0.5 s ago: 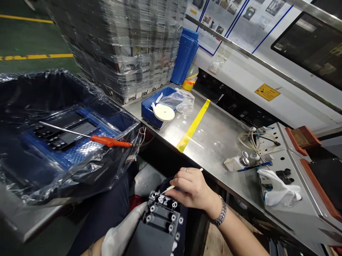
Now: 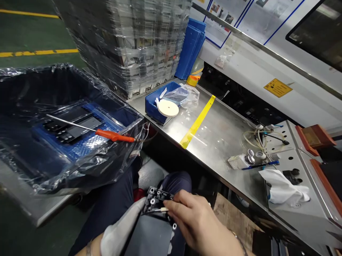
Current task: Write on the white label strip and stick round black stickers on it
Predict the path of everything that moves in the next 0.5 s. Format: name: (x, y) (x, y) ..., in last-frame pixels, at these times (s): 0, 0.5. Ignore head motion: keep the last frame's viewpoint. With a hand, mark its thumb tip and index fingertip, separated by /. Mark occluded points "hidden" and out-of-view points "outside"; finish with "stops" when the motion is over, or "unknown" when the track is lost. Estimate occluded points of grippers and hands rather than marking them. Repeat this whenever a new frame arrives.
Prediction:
right hand: (175, 209)/(163, 202) (169, 226)/(160, 213)

